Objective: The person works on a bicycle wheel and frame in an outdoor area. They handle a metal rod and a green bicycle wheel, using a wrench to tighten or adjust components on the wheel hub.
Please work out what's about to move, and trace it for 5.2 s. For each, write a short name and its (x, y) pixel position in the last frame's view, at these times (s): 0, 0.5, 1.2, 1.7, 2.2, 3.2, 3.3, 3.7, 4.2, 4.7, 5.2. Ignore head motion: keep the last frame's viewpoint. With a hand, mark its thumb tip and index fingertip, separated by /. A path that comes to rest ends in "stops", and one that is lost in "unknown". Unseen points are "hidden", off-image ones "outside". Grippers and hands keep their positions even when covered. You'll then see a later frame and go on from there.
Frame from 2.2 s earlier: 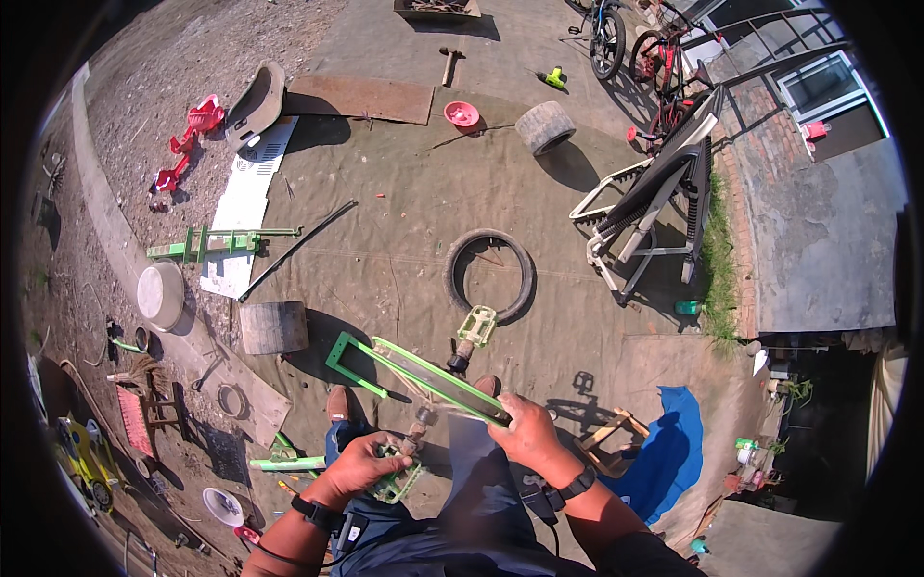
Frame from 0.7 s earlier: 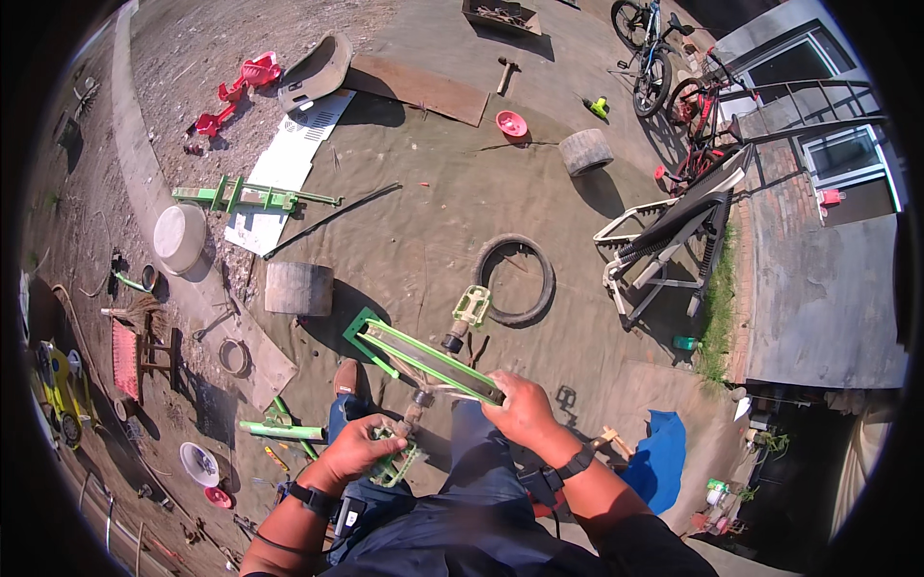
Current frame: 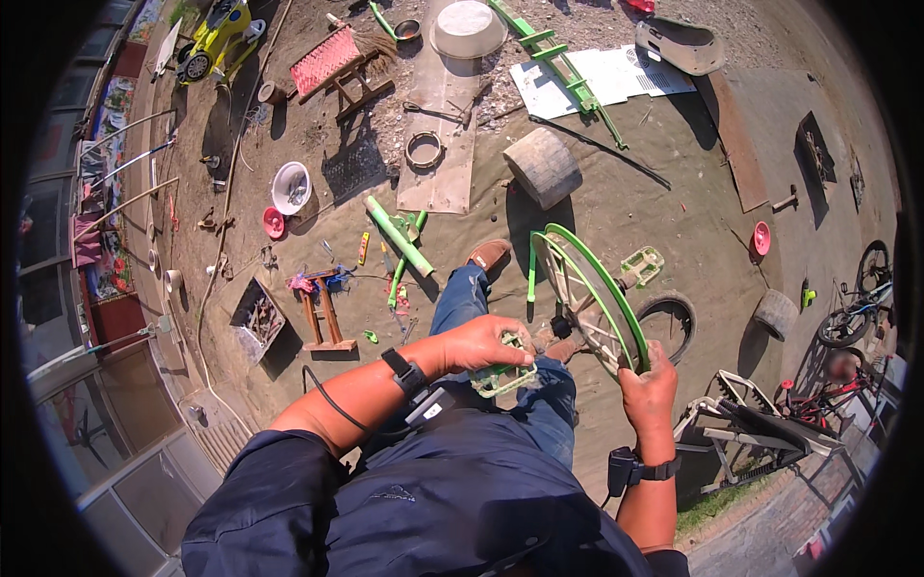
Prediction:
green spoked wheel with pedals: (592, 303) (537, 231) (472, 87) (521, 60) (537, 57) outside (301, 9) (215, 94) (204, 140) (195, 165) (192, 211)
left hand: (530, 361)/(529, 355) (483, 296)/(486, 289) (362, 159)/(377, 168) (311, 199)/(320, 208) (297, 196)/(306, 207) (257, 186)/(266, 191) (247, 195)/(257, 201) (255, 198)/(273, 206) (266, 156)/(287, 159) (268, 187)/(283, 188) (297, 203)/(313, 199)
right hand: (629, 366)/(634, 352) (591, 286)/(596, 268) (528, 89)/(529, 81) (555, 60)/(560, 53) (561, 49)/(567, 47) outside outside (215, 71)/(217, 68) (197, 125)/(200, 124) (183, 150)/(186, 148) (177, 203)/(181, 196)

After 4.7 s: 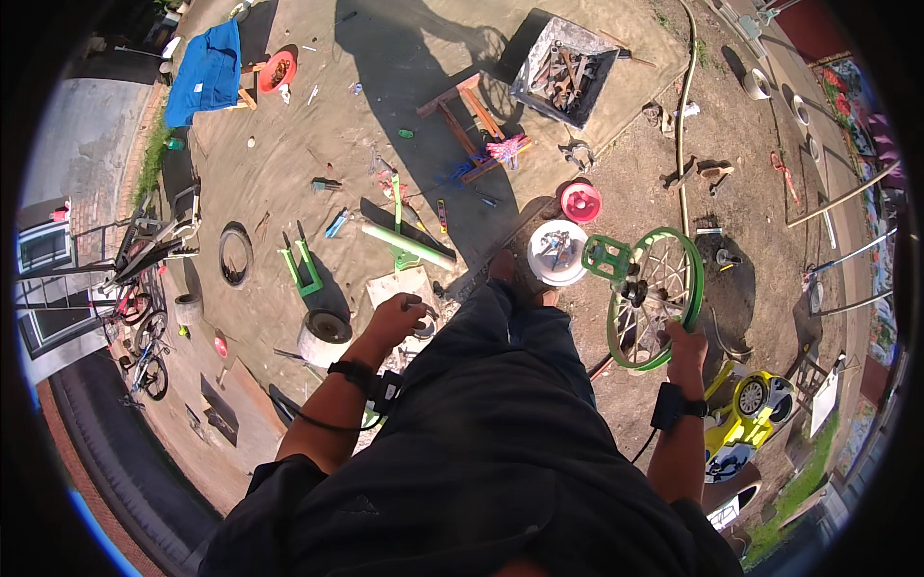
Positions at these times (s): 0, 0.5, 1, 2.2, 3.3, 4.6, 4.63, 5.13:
green spoked wheel with pedals: (650, 297) (637, 225) (589, 185) (503, 76) (455, 39) (436, 40) (436, 41) (473, 25)
left hand: (422, 307)/(421, 303) (367, 304)/(369, 304) (339, 250)/(342, 255) (296, 46)/(295, 52) outside outside outside (507, 7)/(517, 15)
right hand: (671, 323)/(672, 325) (666, 238)/(666, 247) (614, 190)/(619, 195) (516, 88)/(515, 94) (434, 34)/(430, 41) (413, 33)/(408, 38) (413, 33)/(408, 39) (441, 27)/(437, 34)

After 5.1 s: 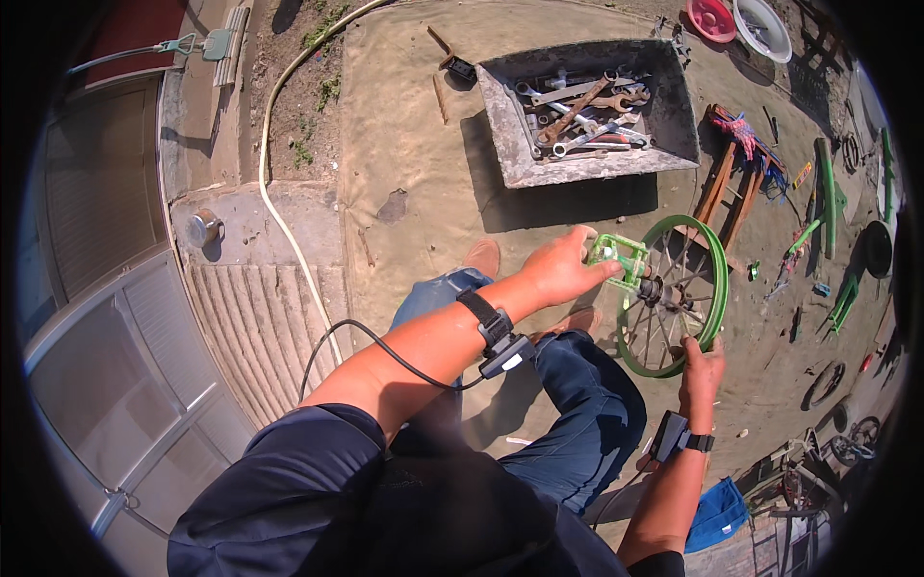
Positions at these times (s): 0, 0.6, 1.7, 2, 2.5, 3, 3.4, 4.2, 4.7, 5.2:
green spoked wheel with pedals: (668, 296) (666, 255) (667, 246) stops
silver open-end wrench: hidden hidden (577, 154) (577, 154) (575, 156) (565, 148) (601, 72) (554, 67) (569, 73) (575, 118)
left hand: (611, 269)/(588, 242) (604, 244)/(591, 225) (537, 159)/(541, 150) (538, 169)/(545, 159) (546, 170)/(549, 160) (546, 156)/(543, 153) (590, 96)/(589, 97) (544, 77)/(543, 81) (556, 82)/(554, 86) (557, 112)/(548, 111)
right hand: (687, 337)/(693, 332) (676, 285)/(682, 279) (701, 257)/(710, 251) (699, 259)/(711, 253) (699, 261)/(711, 255) (697, 257)/(706, 251) (698, 255)/(707, 249) (698, 253)/(706, 247) stops

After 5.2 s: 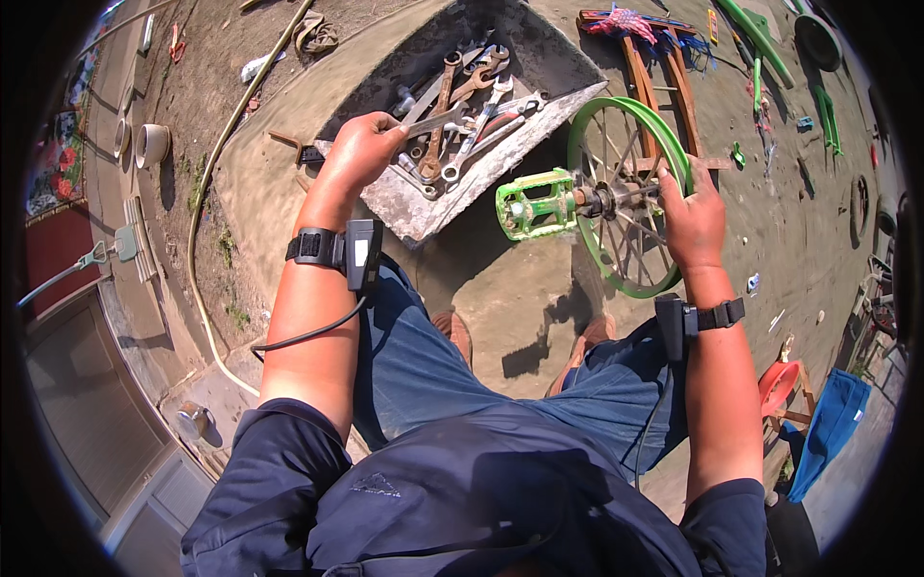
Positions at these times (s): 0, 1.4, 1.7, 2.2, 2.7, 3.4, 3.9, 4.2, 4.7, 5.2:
silver open-end wrench: (427, 124) (502, 112) (536, 134) (547, 156) (553, 136) (543, 169) (552, 180) (551, 184) (544, 171) (541, 174)
left hand: (406, 132)/(401, 138) (459, 64)/(469, 76) (513, 77)/(517, 90) (536, 106)/(540, 118) (566, 124)/(565, 121) (514, 153)/(516, 151) (529, 162)/(528, 164) (530, 176)/(533, 177) (532, 171)/(534, 163) (524, 172)/(532, 170)

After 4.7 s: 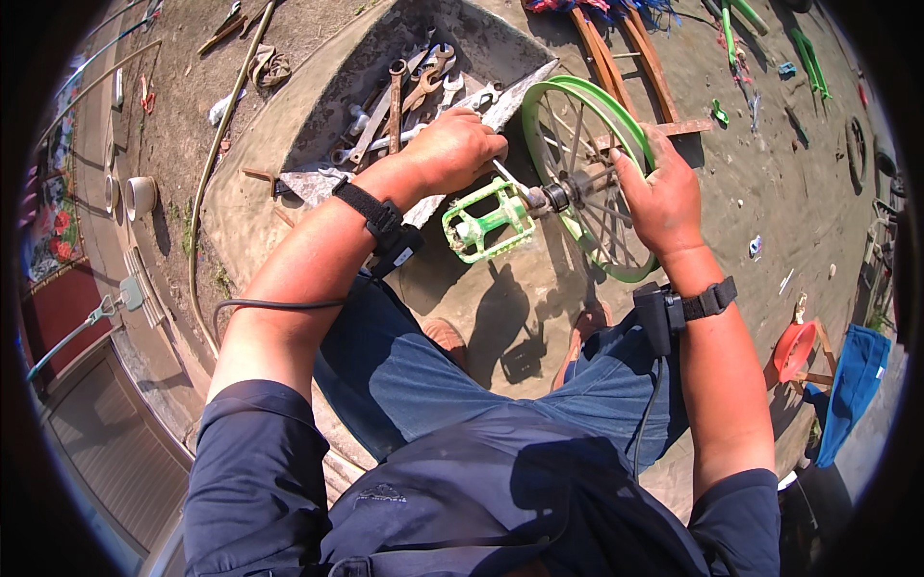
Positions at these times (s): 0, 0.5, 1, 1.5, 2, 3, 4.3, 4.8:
silver open-end wrench: (500, 167) (498, 170) (498, 167) (500, 173) (496, 184) (501, 175) (508, 207) (495, 224)
left hand: (490, 168)/(490, 161) (483, 170)/(490, 167) (502, 169)/(480, 160) (513, 171)/(485, 171) (508, 177)/(481, 179) (500, 129)/(482, 129) (514, 207)/(516, 190) (500, 251)/(503, 247)
right hand: (619, 155)/(632, 129) (617, 157)/(630, 129) (627, 158)/(638, 130) (629, 164)/(639, 136) (627, 168)/(631, 138) (622, 160)/(636, 134) (611, 132)/(607, 126) (645, 149)/(640, 123)

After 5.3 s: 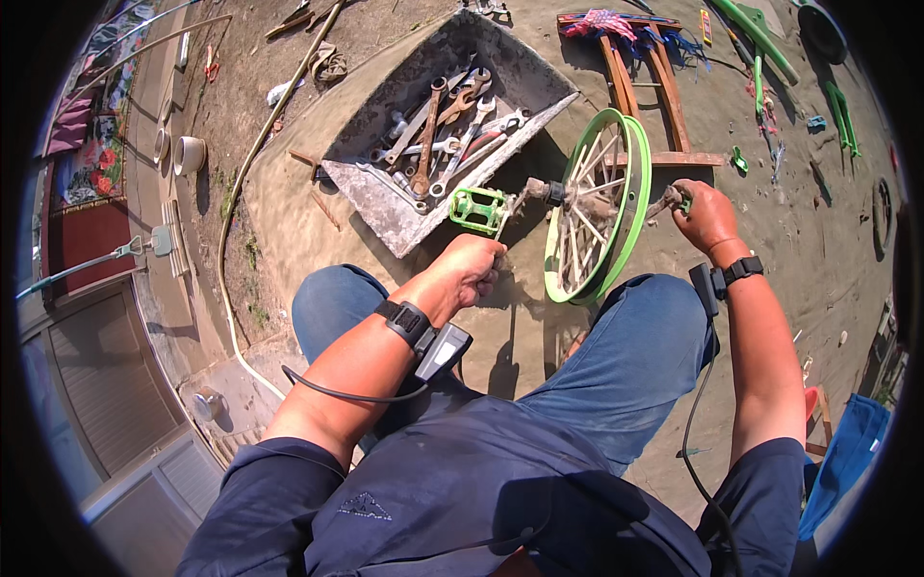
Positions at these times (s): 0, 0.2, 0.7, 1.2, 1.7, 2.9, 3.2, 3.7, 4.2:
green spoked wheel with pedals: (595, 205) (593, 204) (602, 190) (600, 187) (592, 193) (608, 195) (609, 187) (607, 183) (616, 183)
silver open-end wrench: (498, 234) (496, 237) (482, 225) (477, 220) (488, 211) (499, 214) (505, 220) (538, 256) (537, 204)
left hand: (502, 253)/(495, 255) (499, 255)/(495, 258) (486, 249)/(486, 235) (476, 247)/(478, 227) (491, 236)/(494, 237) (509, 239)/(506, 247) (517, 243)/(512, 255) (560, 280)/(559, 289) (548, 253)/(544, 244)
right hand: (677, 211)/(676, 184) (676, 207)/(676, 186) (675, 202)/(676, 190) (671, 198)/(672, 184) (674, 200)/(673, 181) (678, 211)/(678, 183) (679, 155)/(652, 158) (673, 142)/(656, 152) (690, 149)/(673, 156)

